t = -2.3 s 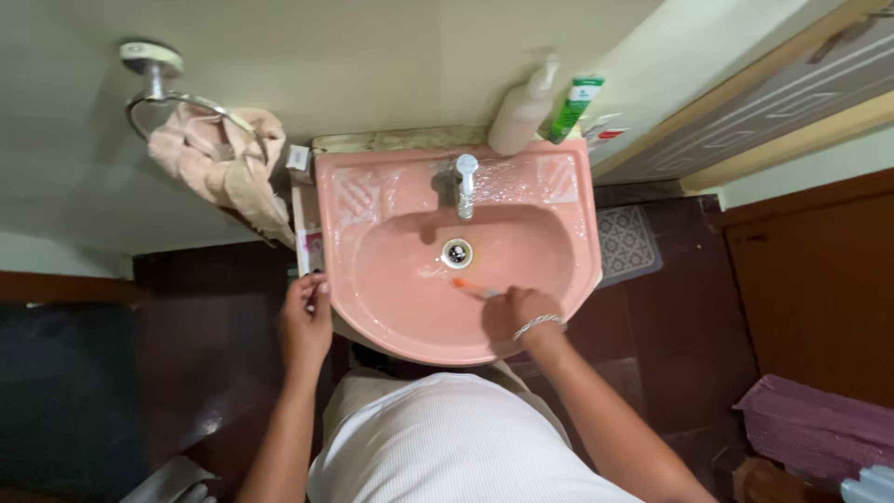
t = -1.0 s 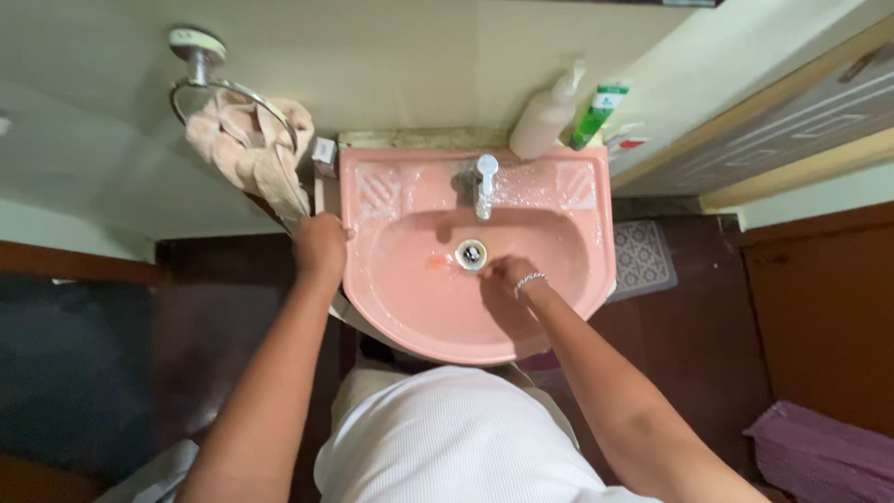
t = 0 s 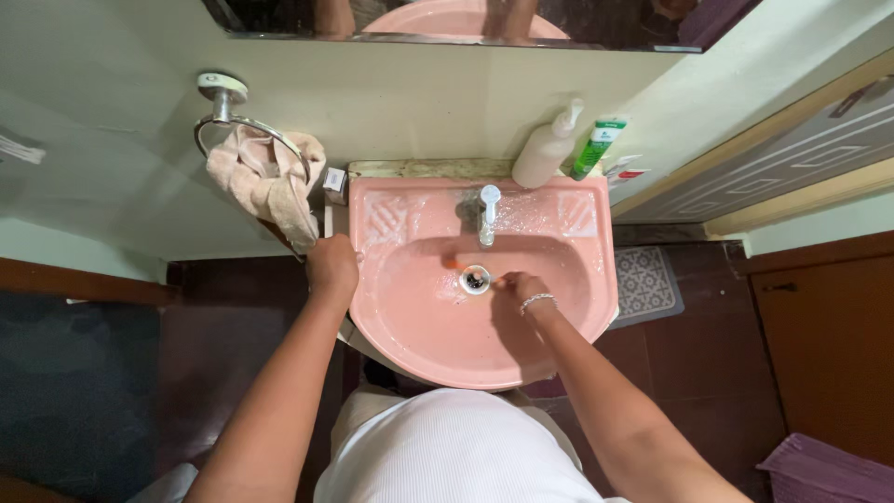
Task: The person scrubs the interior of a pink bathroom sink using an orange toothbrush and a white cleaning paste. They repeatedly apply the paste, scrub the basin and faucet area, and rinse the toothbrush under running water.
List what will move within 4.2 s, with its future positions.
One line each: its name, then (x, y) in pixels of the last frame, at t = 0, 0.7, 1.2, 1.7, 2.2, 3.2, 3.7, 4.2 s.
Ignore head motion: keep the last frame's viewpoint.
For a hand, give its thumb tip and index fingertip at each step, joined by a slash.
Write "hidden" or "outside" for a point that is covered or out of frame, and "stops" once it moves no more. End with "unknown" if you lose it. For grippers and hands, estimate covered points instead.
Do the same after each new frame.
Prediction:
orange toothbrush: (475, 272) (456, 285) (440, 296) (450, 327) (456, 327) (472, 293) (495, 276) (491, 311)
right hand: (495, 285)/(497, 285) (483, 297)/(483, 295) (471, 305)/(470, 303) (480, 327)/(479, 326) (489, 335)/(487, 331) (515, 292)/(509, 288) (521, 289)/(521, 285) (525, 311)/(526, 309)

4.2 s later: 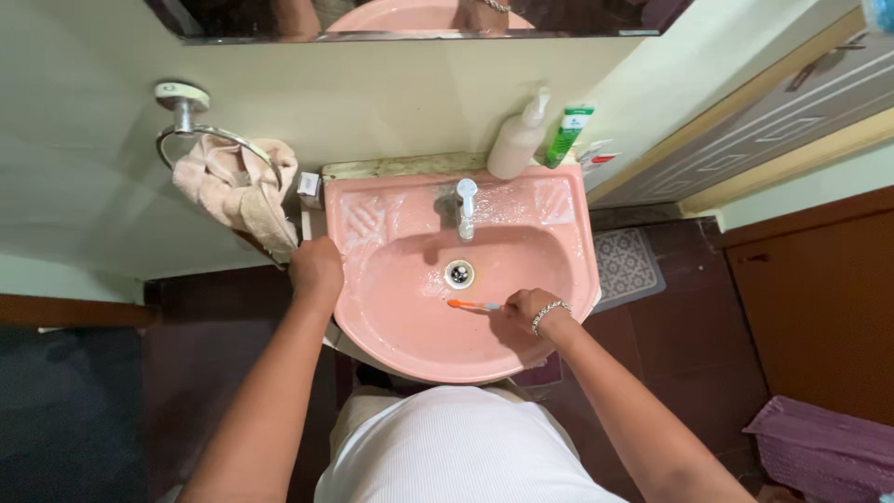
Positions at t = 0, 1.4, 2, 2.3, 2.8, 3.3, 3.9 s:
orange toothbrush: (478, 306) (547, 312) (499, 332) (546, 287) (513, 292) (500, 289) (522, 284)
left hand: (329, 251)/(328, 256) (329, 257)/(329, 260) (350, 260)/(332, 264) (330, 264)/(328, 265) (340, 249)/(327, 247) (341, 249)/(323, 248) (333, 247)/(325, 253)
right hand: (511, 304)/(512, 301) (567, 328)/(577, 328) (523, 336)/(532, 339) (566, 299)/(575, 303) (537, 300)/(541, 303) (537, 292)/(540, 292) (550, 294)/(553, 295)

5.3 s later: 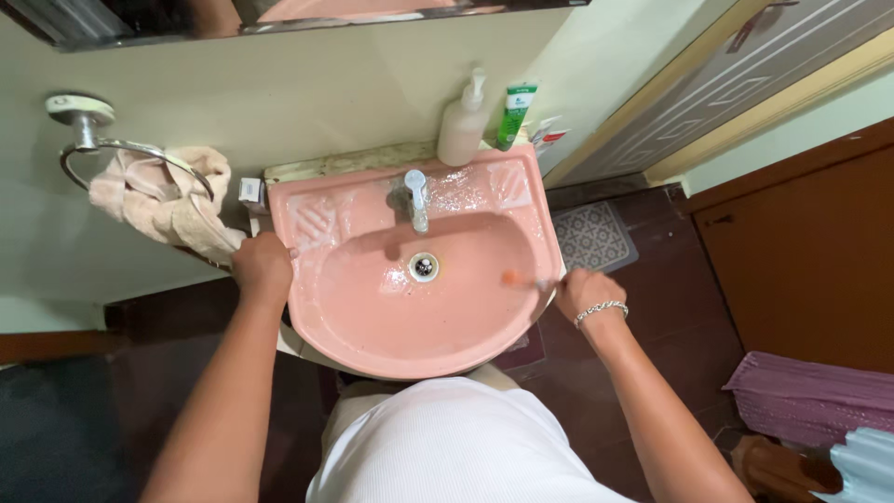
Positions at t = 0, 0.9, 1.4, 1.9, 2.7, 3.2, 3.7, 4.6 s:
orange toothbrush: (532, 282) (523, 283) (404, 339) (511, 298) (496, 291) (430, 300) (406, 297) (440, 288)
right hand: (557, 278)/(569, 285) (550, 307)/(536, 282) (416, 372)/(415, 351) (517, 326)/(523, 311) (499, 327)/(507, 300) (437, 359)/(440, 320) (421, 344)/(422, 320) (449, 314)/(461, 307)

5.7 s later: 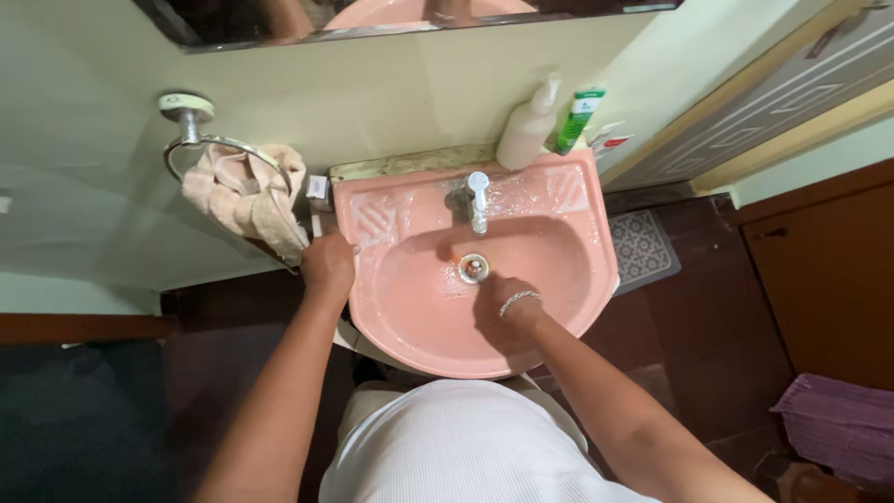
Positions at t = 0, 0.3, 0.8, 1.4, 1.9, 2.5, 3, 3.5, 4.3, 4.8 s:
orange toothbrush: (483, 274) (456, 270) (409, 293) (410, 266) (402, 317) (394, 295) (403, 305) (406, 315) (391, 264) (390, 256)
left hand: (352, 244)/(334, 243) (352, 242)/(336, 243) (349, 242)/(336, 243) (339, 263)/(335, 259) (339, 265)/(334, 257) (348, 256)/(336, 258) (350, 251)/(337, 254) (343, 250)/(337, 253) (339, 319)/(336, 326) (330, 302)/(325, 307)
right hand: (487, 298)/(494, 292) (476, 291)/(482, 292) (426, 317)/(428, 322) (438, 277)/(435, 275) (431, 304)/(422, 304) (429, 288)/(423, 287) (434, 297)/(425, 295) (435, 306)/(429, 304) (425, 267)/(421, 268) (419, 262)/(423, 265)

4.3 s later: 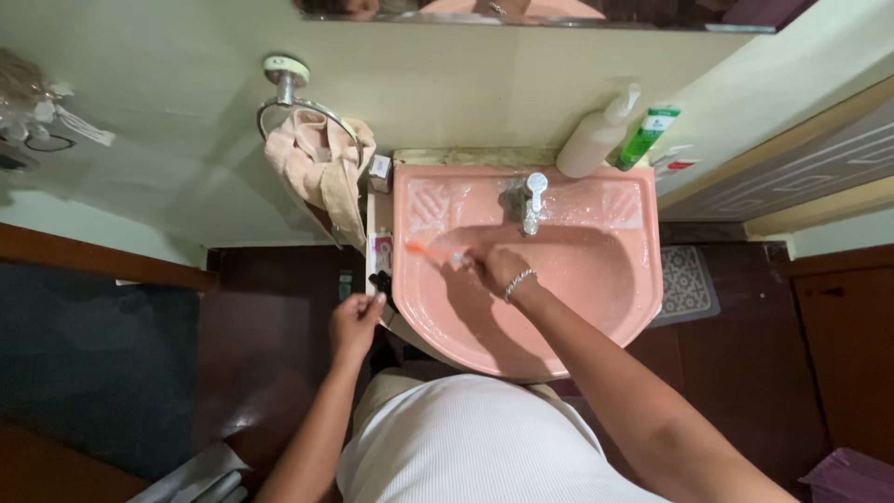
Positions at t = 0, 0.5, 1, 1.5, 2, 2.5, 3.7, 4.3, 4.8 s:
orange toothbrush: (440, 254) (441, 247) (435, 245) (438, 217) (436, 240) (440, 238) (443, 216) (441, 199) (457, 206)
left hand: (382, 299)/(378, 306) (378, 281)/(372, 285) (399, 259)/(390, 246) (406, 257)/(390, 245) (399, 254)/(390, 247) (394, 248)/(389, 247) (394, 242)/(391, 246) (397, 250)/(390, 249) (401, 252)/(386, 247)
right hand: (473, 262)/(468, 263) (469, 256)/(471, 260) (460, 256)/(462, 261) (462, 226)/(466, 232) (462, 252)/(468, 254) (461, 251)/(469, 256) (462, 235)/(472, 249) (462, 220)/(473, 233) (471, 232)/(482, 247)

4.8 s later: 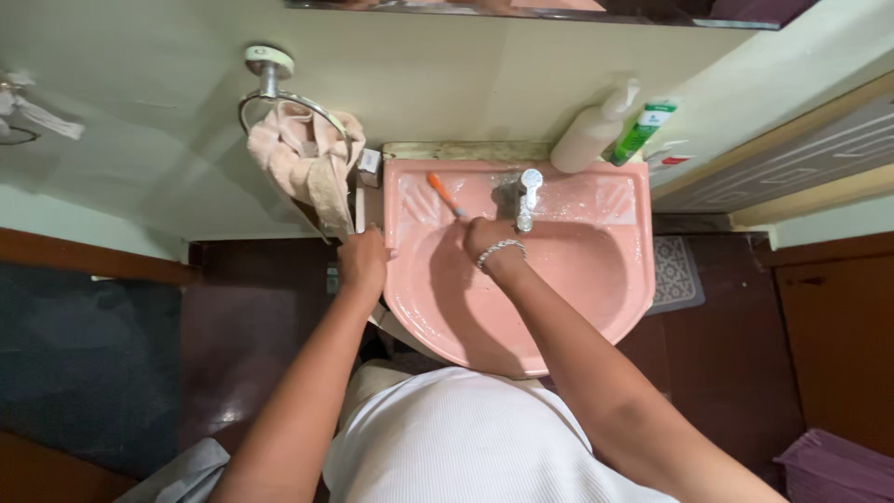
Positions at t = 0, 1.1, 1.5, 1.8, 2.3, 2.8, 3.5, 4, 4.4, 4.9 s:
orange toothbrush: (448, 200) (475, 203) (482, 204) (448, 216) (476, 221) (498, 222) (497, 226) (492, 241) (534, 246) (520, 231)
right hand: (463, 227)/(473, 242) (487, 221)/(502, 231) (480, 248)/(494, 250) (461, 241)/(468, 262) (483, 243)/(483, 259) (499, 250)/(499, 265) (501, 256)/(501, 272) (503, 267)/(505, 281) (542, 264)/(549, 275) (530, 250)/(539, 261)

